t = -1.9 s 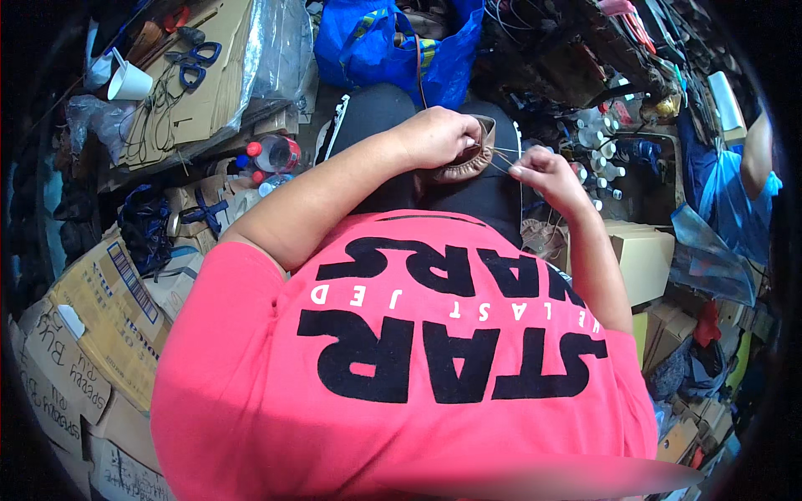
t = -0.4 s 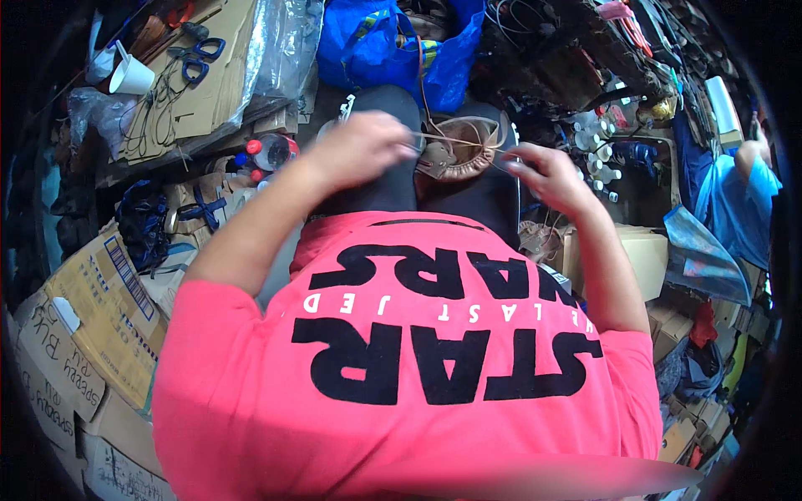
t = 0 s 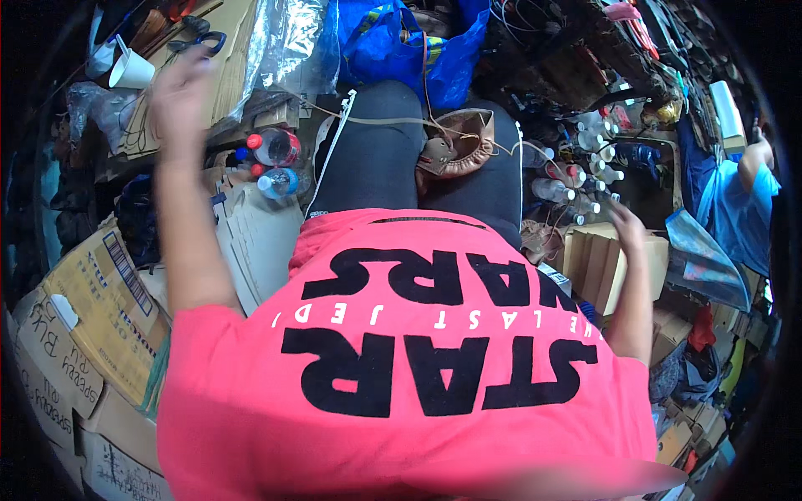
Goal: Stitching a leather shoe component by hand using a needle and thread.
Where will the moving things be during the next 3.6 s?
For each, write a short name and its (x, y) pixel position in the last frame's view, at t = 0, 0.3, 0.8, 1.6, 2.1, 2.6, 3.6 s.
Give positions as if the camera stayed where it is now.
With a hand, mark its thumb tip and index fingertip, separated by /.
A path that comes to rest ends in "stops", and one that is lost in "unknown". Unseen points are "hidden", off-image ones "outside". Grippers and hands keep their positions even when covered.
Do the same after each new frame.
tan stitching thread with needles: (459, 134) (468, 134) (467, 129) (490, 132) (488, 138) (483, 137) (503, 119)
left hand: (209, 62)/(206, 51) (437, 142)/(441, 124) (424, 103)/(427, 77) (485, 133)/(481, 133) (474, 138)/(491, 135) (473, 143)/(490, 145) (452, 95)/(445, 107)
right hand: (609, 212)/(611, 200) (504, 151)/(499, 148) (544, 141)/(537, 128) (504, 138)/(500, 132) (505, 153)/(497, 144) (507, 151)/(497, 147) (548, 100)/(529, 106)

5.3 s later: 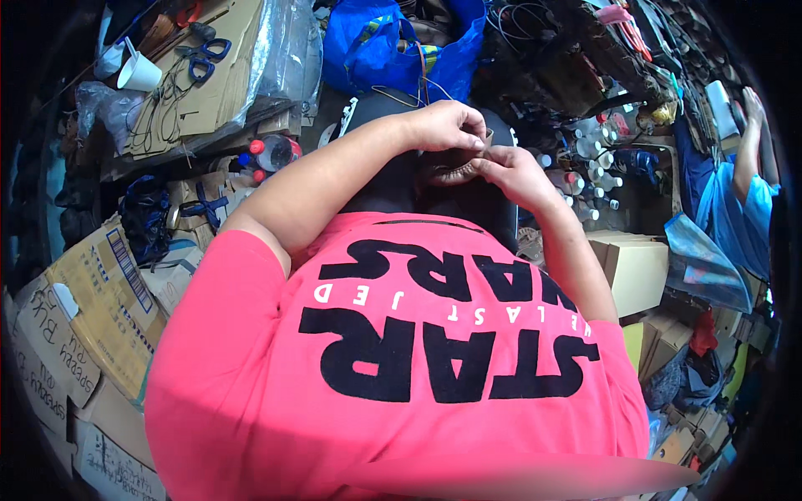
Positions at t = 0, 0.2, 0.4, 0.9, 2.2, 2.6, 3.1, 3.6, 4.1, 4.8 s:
tan stitching thread with needles: (481, 155) (484, 175) (487, 183) (473, 118) (492, 158) (485, 158) (484, 159) (485, 159) (485, 158) (463, 156)
left hand: (478, 148)/(477, 142) (484, 160)/(478, 156) (485, 165)/(478, 158) (461, 130)/(450, 119) (468, 146)/(490, 147) (467, 150)/(492, 150) (483, 150)/(494, 153) (478, 156)/(489, 151) (478, 155)/(487, 152) (440, 163)/(440, 161)
right hand: (482, 157)/(485, 167) (488, 183)/(488, 189) (496, 194)/(509, 208) (486, 130)/(482, 126) (511, 167)/(506, 159) (504, 168)/(502, 160) (502, 167)/(497, 157) (508, 168)/(497, 159) (502, 168)/(497, 160) (503, 184)/(494, 165)

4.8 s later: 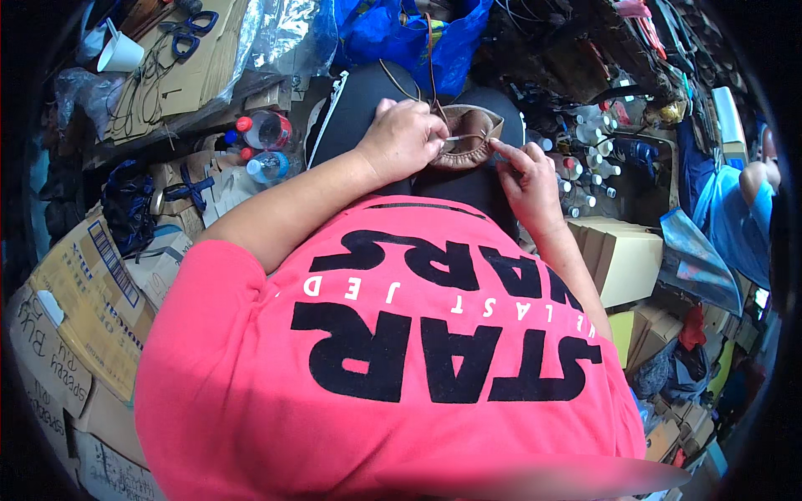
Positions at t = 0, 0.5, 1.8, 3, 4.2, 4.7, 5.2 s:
tan stitching thread with needles: (465, 137) (481, 135) (491, 136) (492, 138) (500, 127) (512, 120) (475, 131)
left hand: (440, 143)/(440, 140) (455, 129)/(465, 126) (472, 135)/(479, 127) (463, 126)/(461, 119) (468, 135)/(465, 128) (460, 129)/(467, 124) (459, 135)/(458, 130)
right hand: (505, 168)/(497, 148) (512, 153)/(499, 140) (500, 150)/(496, 135) (513, 145)/(517, 146) (523, 145)/(511, 140) (606, 106)/(595, 103) (481, 129)/(479, 127)

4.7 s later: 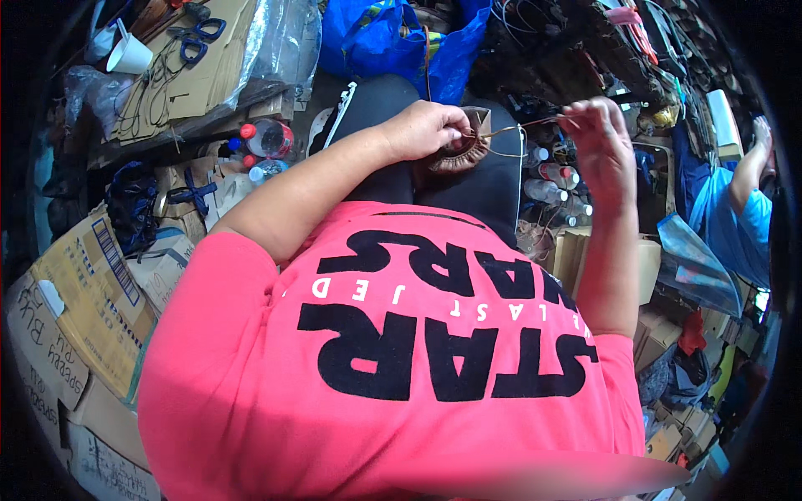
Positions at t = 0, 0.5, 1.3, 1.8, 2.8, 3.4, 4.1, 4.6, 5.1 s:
brown leather shoe upper: (462, 145) (460, 155) (449, 133) (449, 133) (449, 133) (453, 143) (459, 144) (457, 149) (458, 154)
tan stitching thread with needles: (508, 129) (472, 141) (467, 121) (482, 114) (466, 122) (492, 130) (489, 137) (488, 141) (491, 145)
left hand: (457, 138)/(465, 134) (456, 144)/(455, 139) (384, 125)/(375, 118) (403, 103)/(414, 78) (330, 86)/(330, 73) (484, 130)/(482, 128) (478, 135)/(490, 134) (477, 143)/(494, 144) (483, 140)/(495, 138)
right hand: (597, 112)/(586, 109) (477, 138)/(476, 137) (550, 161)/(548, 155) (544, 161)/(545, 130) (564, 157)/(556, 152) (513, 130)/(507, 123) (511, 148)/(503, 140) (514, 138)/(501, 138) (505, 155)/(501, 147)

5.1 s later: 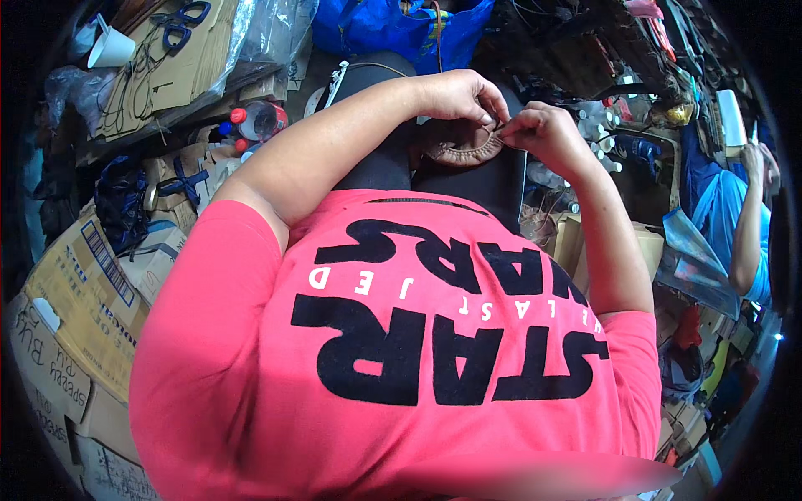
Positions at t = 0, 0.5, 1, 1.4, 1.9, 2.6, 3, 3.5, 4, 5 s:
brown leather shoe upper: (462, 140) (463, 142) (472, 123) (458, 121) (458, 121) (466, 112) (469, 142) (455, 142) (462, 153) (464, 147)
tan stitching thread with needles: (497, 130) (491, 136) (495, 116) (482, 110) (487, 111) (440, 80) (480, 128) (485, 132) (488, 166) (499, 162)
left hand: (490, 125)/(502, 123) (486, 128)/(490, 119) (458, 124)/(461, 99) (433, 58)/(428, 55) (428, 32)/(422, 53) (440, 146)/(447, 114) (429, 157)/(441, 142) (484, 132)/(480, 121) (488, 150)/(469, 136) (495, 133)/(485, 122)
right hand: (512, 142)/(509, 133) (503, 145)/(502, 137) (533, 118)/(518, 117) (519, 109)/(520, 116) (559, 93)/(553, 123) (481, 87)/(483, 63) (493, 137)/(494, 149) (484, 133)/(490, 155) (496, 178)/(514, 196) (515, 166)/(530, 188)

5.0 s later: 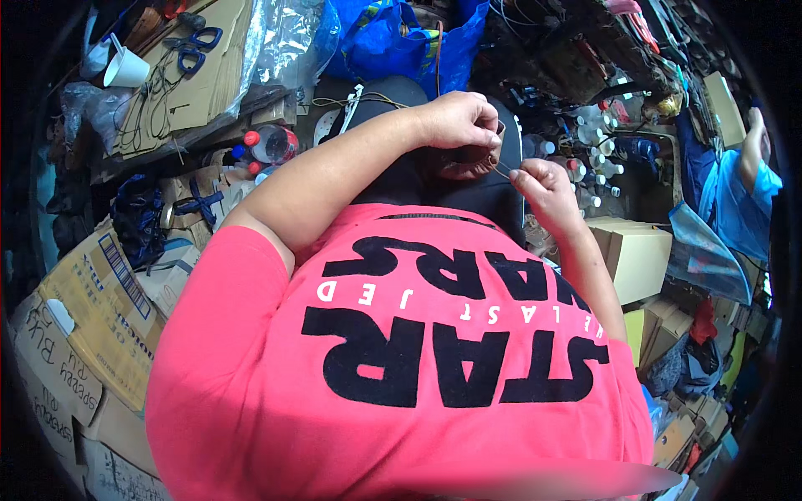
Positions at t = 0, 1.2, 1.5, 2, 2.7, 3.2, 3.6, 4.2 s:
brown leather shoe upper: (466, 158) (461, 148) (461, 148) (462, 148) (461, 142) (468, 147) stops
tan stitching thread with needles: (500, 170) (492, 145) (493, 147) (497, 143) (472, 133) (489, 140) (488, 141) (493, 146)
left hand: (495, 143)/(484, 133) (477, 136)/(491, 136) (485, 136)/(496, 138) (486, 141)/(494, 137) (436, 106)/(465, 104) (462, 131)/(471, 126) (459, 132)/(472, 129) (465, 138)/(478, 135)
right hand: (515, 172)/(532, 192) (517, 167)/(506, 153) (523, 155)/(511, 146) (522, 152)/(510, 142) (515, 159)/(504, 145) stops

